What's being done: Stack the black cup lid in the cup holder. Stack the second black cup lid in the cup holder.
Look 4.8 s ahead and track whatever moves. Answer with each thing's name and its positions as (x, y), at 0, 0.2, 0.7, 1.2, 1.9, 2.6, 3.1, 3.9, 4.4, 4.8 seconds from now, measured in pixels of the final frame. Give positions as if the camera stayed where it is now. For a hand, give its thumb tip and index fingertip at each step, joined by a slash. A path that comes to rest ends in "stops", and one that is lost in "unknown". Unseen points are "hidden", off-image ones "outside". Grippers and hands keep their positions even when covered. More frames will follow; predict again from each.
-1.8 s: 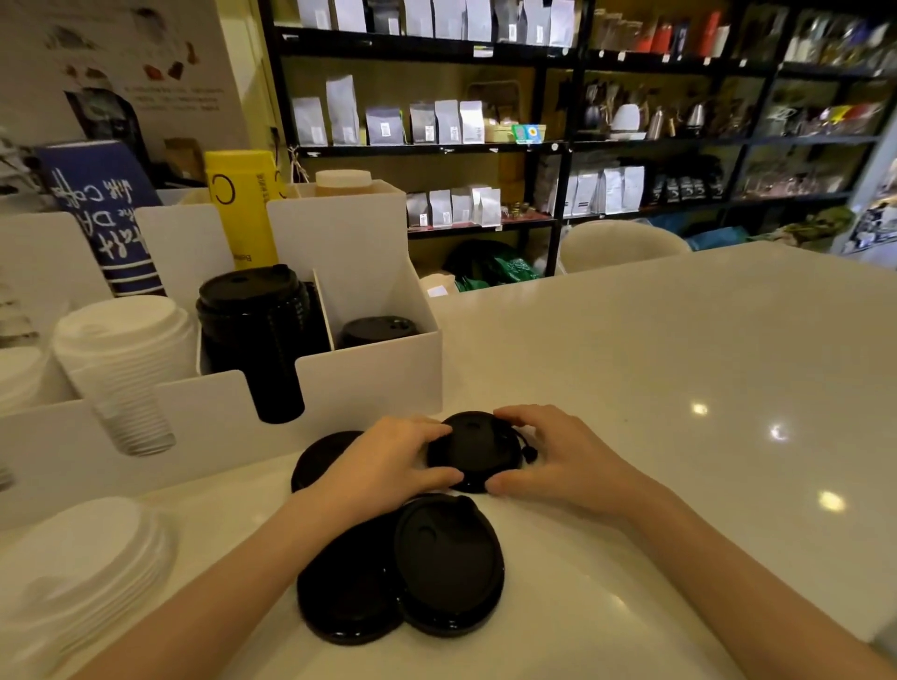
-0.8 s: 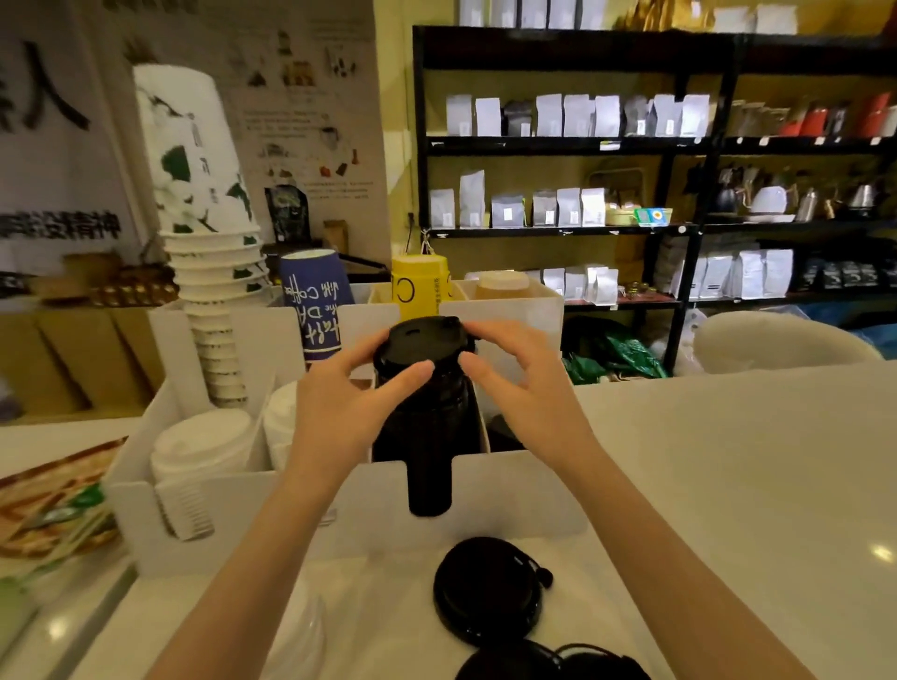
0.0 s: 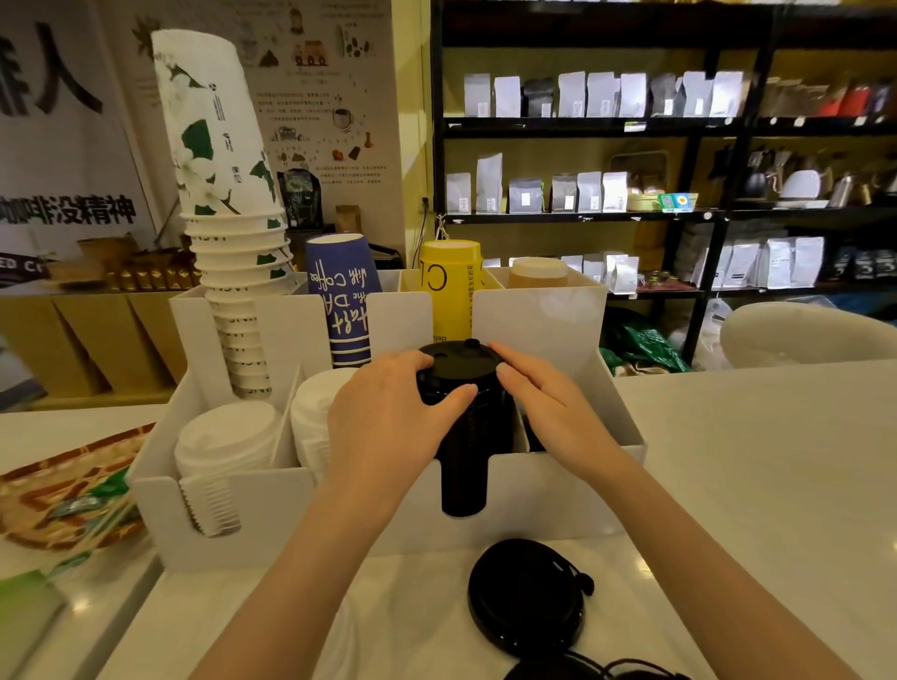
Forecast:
black cup lid: (458, 363) (458, 362) (456, 370) (460, 370) (464, 392) (464, 392) hidden hidden hidden hidden
black cup lid: (645, 674) (645, 674) (645, 674) (645, 674) outside (614, 619) (481, 383) (459, 353) (454, 365) (455, 365)
left hand: (478, 369)/(437, 334) (474, 372)/(438, 337) (468, 385)/(436, 346) (477, 381)/(443, 337) outside outside/(666, 557) (491, 432)/(455, 333) (430, 357)/(429, 327) (460, 385)/(439, 336) (459, 385)/(437, 339)
right hand: (499, 361)/(485, 332) (500, 362)/(483, 334) (495, 381)/(480, 345) (621, 602)/(604, 505) outside (682, 644)/(651, 581) (527, 377)/(513, 349) (508, 366)/(480, 340) (504, 375)/(482, 352) (514, 422)/(522, 364)

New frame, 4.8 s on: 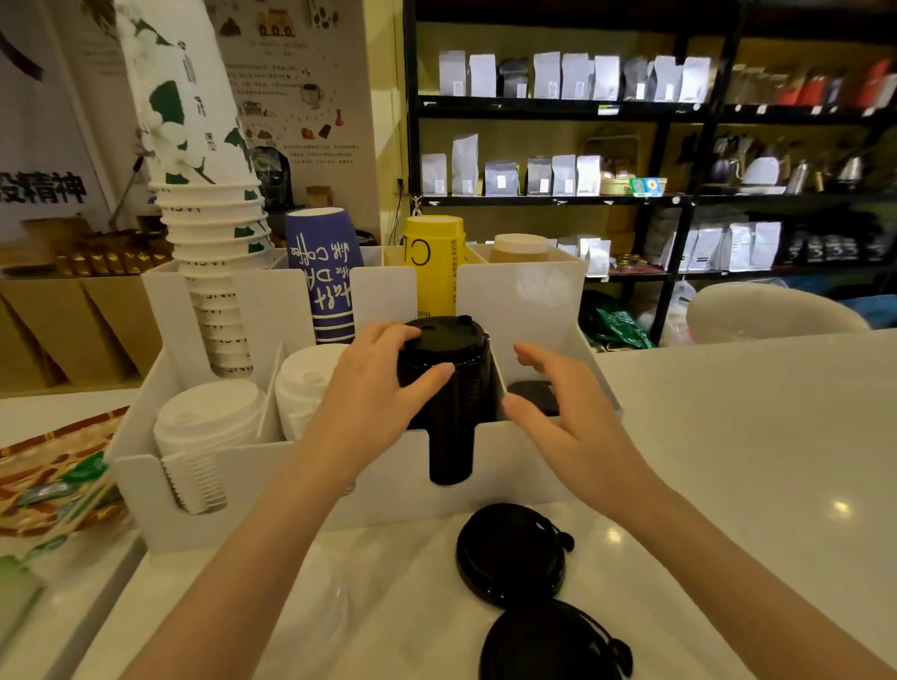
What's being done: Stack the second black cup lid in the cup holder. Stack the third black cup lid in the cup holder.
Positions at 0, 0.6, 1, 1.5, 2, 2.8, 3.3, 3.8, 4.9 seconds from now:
black cup lid: (549, 651) (549, 651) (548, 673) (531, 661) (485, 427) (443, 320) (441, 328) (446, 333) (444, 339)
left hand: (448, 357)/(424, 313) (559, 512)/(565, 460) outside/(564, 629) outside/(540, 637) (514, 521)/(473, 380) (462, 342)/(428, 311) (451, 346)/(430, 316) (460, 352)/(443, 318) (532, 601)/(498, 497)
right hand: (503, 391)/(509, 335) outside/(587, 587) outside/(596, 672) outside/(573, 646) (555, 461)/(536, 380) (487, 320)/(474, 283) (483, 328)/(468, 306) (489, 333)/(470, 318) (549, 581)/(531, 509)

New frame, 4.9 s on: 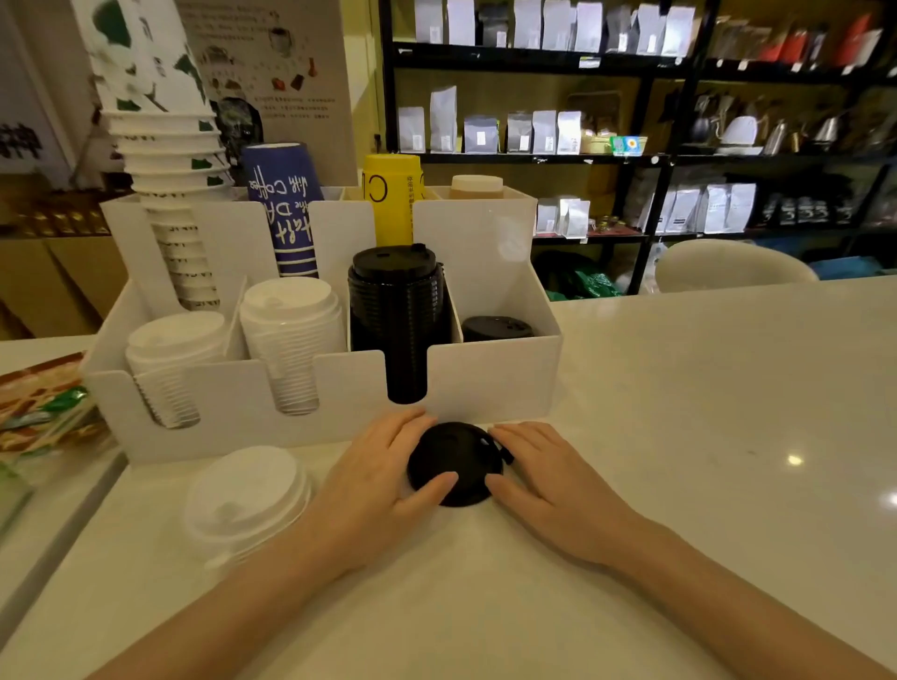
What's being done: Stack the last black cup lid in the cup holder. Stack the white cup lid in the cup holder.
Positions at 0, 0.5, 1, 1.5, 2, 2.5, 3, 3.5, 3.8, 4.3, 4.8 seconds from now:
black cup lid: (455, 463) (459, 456) (444, 333) (402, 223) (393, 255) stops
left hand: (463, 478)/(445, 406) (462, 486)/(445, 426) (450, 354)/(425, 295) (410, 242)/(380, 202) (407, 261)/(379, 232) (397, 263)/(376, 233) (409, 273)/(382, 241) (359, 256)/(364, 229) (240, 294)/(260, 291) (235, 559)/(205, 458) (239, 582)/(203, 461)
right hand: (484, 471)/(475, 419) (494, 448)/(473, 441) (487, 318)/(465, 296) (449, 204)/(432, 183) (450, 228)/(422, 227) (441, 230)/(418, 239) (445, 242)/(424, 232) (382, 258)/(384, 229) (274, 393)/(259, 363) (251, 572)/(231, 448) (241, 569)/(237, 447)

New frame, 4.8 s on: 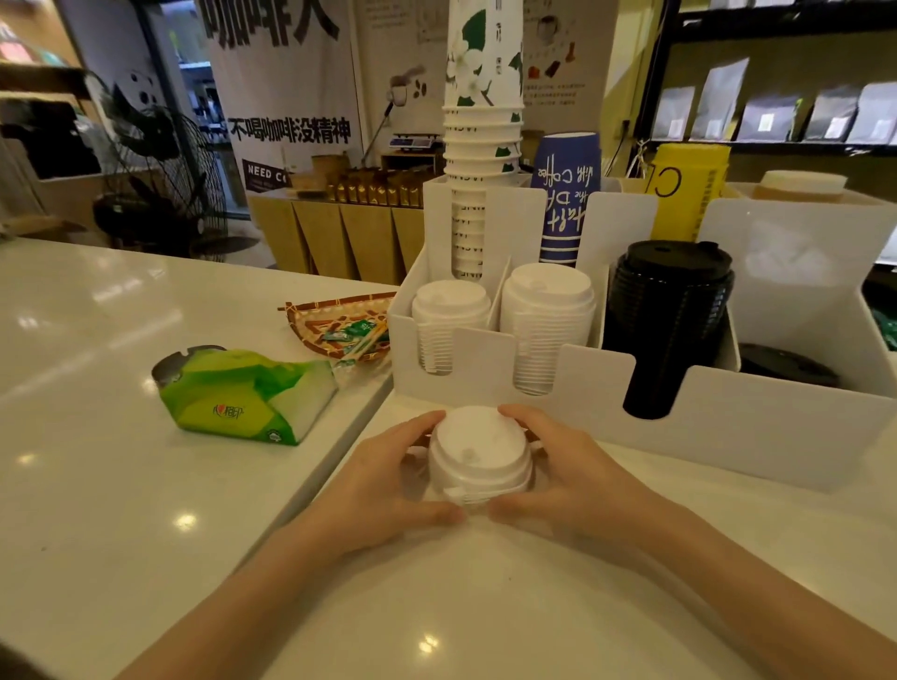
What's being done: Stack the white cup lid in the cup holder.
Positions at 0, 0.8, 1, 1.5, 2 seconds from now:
small stack of white cup lids: (479, 454) (458, 254) (461, 282) (461, 299) (461, 302)
left hand: (471, 519)/(457, 407) (436, 279)/(423, 210) (439, 297)/(429, 243) (435, 314)/(431, 267) (439, 329)/(438, 262)
right hand: (477, 510)/(484, 405) (471, 213)/(467, 202) (475, 242)/(462, 241) (466, 260)/(460, 262) (472, 269)/(476, 274)

